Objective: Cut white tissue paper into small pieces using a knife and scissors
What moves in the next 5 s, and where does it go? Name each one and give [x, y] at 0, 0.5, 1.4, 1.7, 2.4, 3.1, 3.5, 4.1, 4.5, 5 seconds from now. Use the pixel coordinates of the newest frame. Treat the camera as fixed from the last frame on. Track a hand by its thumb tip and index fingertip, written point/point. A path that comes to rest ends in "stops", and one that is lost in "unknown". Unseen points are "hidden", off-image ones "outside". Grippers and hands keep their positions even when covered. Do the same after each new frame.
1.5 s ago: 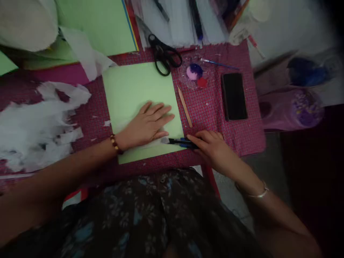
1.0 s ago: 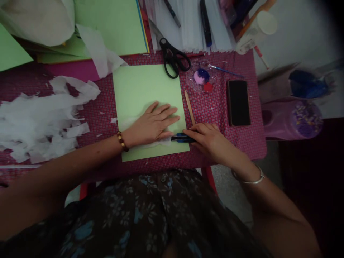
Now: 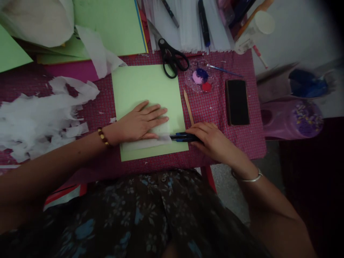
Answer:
blue and black utility knife: [184, 137] [183, 138] [181, 147] [178, 142] [174, 148] [173, 147] [167, 144] [168, 152] [173, 148] [166, 147]
left hand: [159, 138]/[166, 121] [159, 137]/[167, 122] [167, 136]/[174, 120] [167, 138]/[173, 121] [167, 136]/[173, 121] [152, 138]/[161, 122] [153, 138]/[160, 121] [151, 136]/[159, 121] [140, 143]/[149, 125] [141, 143]/[148, 125]
right hand: [192, 141]/[183, 133] [190, 141]/[181, 134] [190, 151]/[182, 143] [186, 145]/[178, 138] [182, 153]/[176, 145] [181, 150]/[174, 142] [173, 146]/[166, 139] [177, 156]/[170, 148] [181, 152]/[174, 144] [168, 149]/[160, 141]

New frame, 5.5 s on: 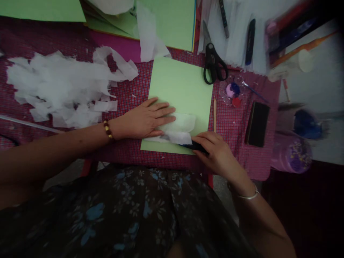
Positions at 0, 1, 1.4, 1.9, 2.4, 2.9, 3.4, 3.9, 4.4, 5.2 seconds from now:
blue and black utility knife: [191, 145] [197, 146] [192, 146] [184, 144] [180, 144] [178, 148] [175, 144] [175, 155] [218, 149] [234, 144]
narrow white tissue strip: hidden hidden hidden hidden hidden hidden hidden [169, 137] [177, 138] [149, 98]
left hand: [164, 133]/[174, 121] [164, 135]/[174, 120] [165, 128]/[175, 120] [164, 128]/[174, 118] [164, 135]/[175, 120] [164, 132]/[174, 119] [165, 133]/[176, 120] [164, 133]/[175, 119] [178, 140]/[175, 136] [126, 44]/[106, 25]
right hand: [196, 148]/[189, 139] [201, 151]/[196, 140] [196, 150]/[192, 140] [187, 147]/[183, 139] [183, 148]/[179, 140] [185, 154]/[180, 146] [180, 148]/[173, 140] [184, 163]/[178, 152] [218, 156]/[222, 146] [229, 150]/[238, 142]

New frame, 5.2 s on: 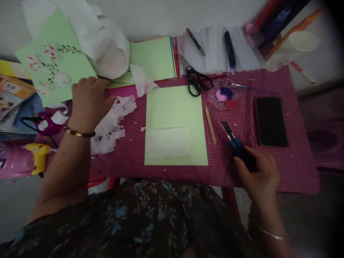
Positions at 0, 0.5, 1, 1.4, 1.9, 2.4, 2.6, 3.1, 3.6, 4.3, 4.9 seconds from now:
narrow white tissue strip: [143, 121] [124, 103] stops
left hand: [120, 95]/[111, 88] [165, 164]/[170, 154] [173, 152]/[175, 148] [156, 148]/[161, 141] [149, 148]/[149, 151] [150, 146]/[148, 151] [150, 145]/[149, 150] [150, 145]/[148, 150] [150, 145]/[148, 148] [155, 153]/[168, 148] [136, 154]/[142, 154]
right hand: [235, 156]/[241, 145] [203, 162]/[197, 153] [183, 151]/[180, 149] [189, 146]/[186, 148] [187, 145]/[190, 149] [187, 142]/[192, 149] [187, 142]/[193, 149] [186, 140]/[193, 149] [186, 140]/[193, 147] [182, 159]/[174, 146] [198, 160]/[191, 147]

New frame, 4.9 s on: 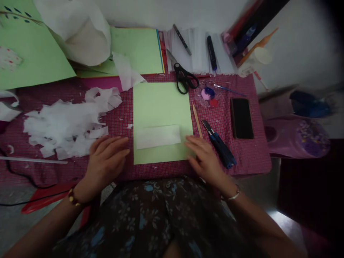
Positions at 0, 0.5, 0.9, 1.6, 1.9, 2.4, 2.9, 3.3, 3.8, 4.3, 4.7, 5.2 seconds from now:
blue and black utility knife: [220, 145] [217, 140] [201, 137] [193, 142] [192, 142] [191, 142] [193, 149] [194, 151] [191, 148] [189, 146] [190, 151] [191, 150]
folded white tissue sheet: [158, 137] [167, 134] [167, 136] [172, 137] [174, 138] [171, 139] stops
left hand: [124, 154]/[131, 153] [170, 138]/[168, 136] [170, 139]/[169, 142] [170, 138]/[168, 140] [177, 133]/[174, 131] [179, 140]/[188, 129] [179, 136]/[188, 128] [180, 137]/[187, 129] [181, 145]/[187, 128] [178, 138]/[188, 126] [179, 140]/[188, 127] [174, 140]/[179, 125]
right hand: [188, 155]/[182, 143] [216, 148]/[218, 135] [208, 143]/[200, 131] [201, 145]/[191, 137] [201, 145]/[191, 137] [201, 145]/[191, 137] [200, 157]/[193, 145] [202, 159]/[195, 146] [197, 153]/[190, 142] [197, 151]/[189, 141] [198, 157]/[190, 146] [198, 157]/[190, 147]

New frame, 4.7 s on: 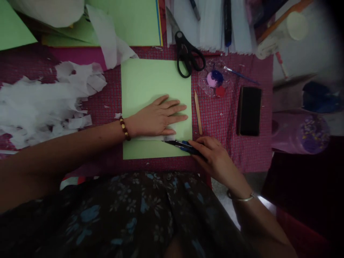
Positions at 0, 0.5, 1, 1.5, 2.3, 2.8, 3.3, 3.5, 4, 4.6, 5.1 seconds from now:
blue and black utility knife: [187, 148] [188, 147] [187, 149] [187, 146] [179, 142] [197, 144] [191, 140] [184, 139] [180, 140] [182, 142] [180, 144]
folded white tissue sheet: [153, 138] [153, 138] [153, 138] [153, 138] [153, 138] [158, 131] [158, 139] [159, 139] [156, 134] stops
left hand: [175, 134]/[186, 120] [168, 136]/[176, 118] [164, 132]/[172, 119] [163, 129]/[169, 114] [162, 124]/[168, 113] [164, 133]/[162, 127] [156, 138]/[158, 143] [158, 139]/[161, 142] [161, 129]/[160, 127] [165, 143]/[174, 128] [163, 136]/[176, 125]
right hand: [194, 154]/[187, 142] [195, 154]/[186, 143] [195, 153]/[187, 144] [194, 152]/[188, 142] [186, 148]/[180, 137] [203, 151]/[201, 140] [199, 148]/[196, 136] [191, 145]/[186, 135] [188, 145]/[182, 136] [190, 148]/[183, 138] [189, 149]/[182, 139]

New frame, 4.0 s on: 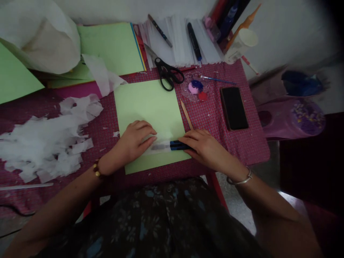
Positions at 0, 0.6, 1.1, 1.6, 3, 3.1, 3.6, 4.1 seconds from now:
blue and black utility knife: [176, 145] [178, 147] [178, 149] [175, 155] [181, 142] [183, 140] [180, 139] [178, 139]
folded white tissue sheet: [154, 145] [155, 145] [155, 145] [155, 145] [153, 137] [155, 135] stops
left hand: [156, 138]/[156, 137] [163, 151]/[169, 135] [161, 145]/[170, 133] [161, 145]/[169, 134] [143, 134]/[140, 137] [147, 131]/[145, 127] [150, 130]/[149, 132] [152, 130]/[149, 120]
right hand: [185, 149]/[177, 142] [187, 152]/[179, 143] [187, 153]/[178, 145] [181, 161]/[174, 152] [190, 146]/[183, 137] [192, 144]/[185, 135] [190, 143]/[182, 134] [187, 143]/[179, 136]

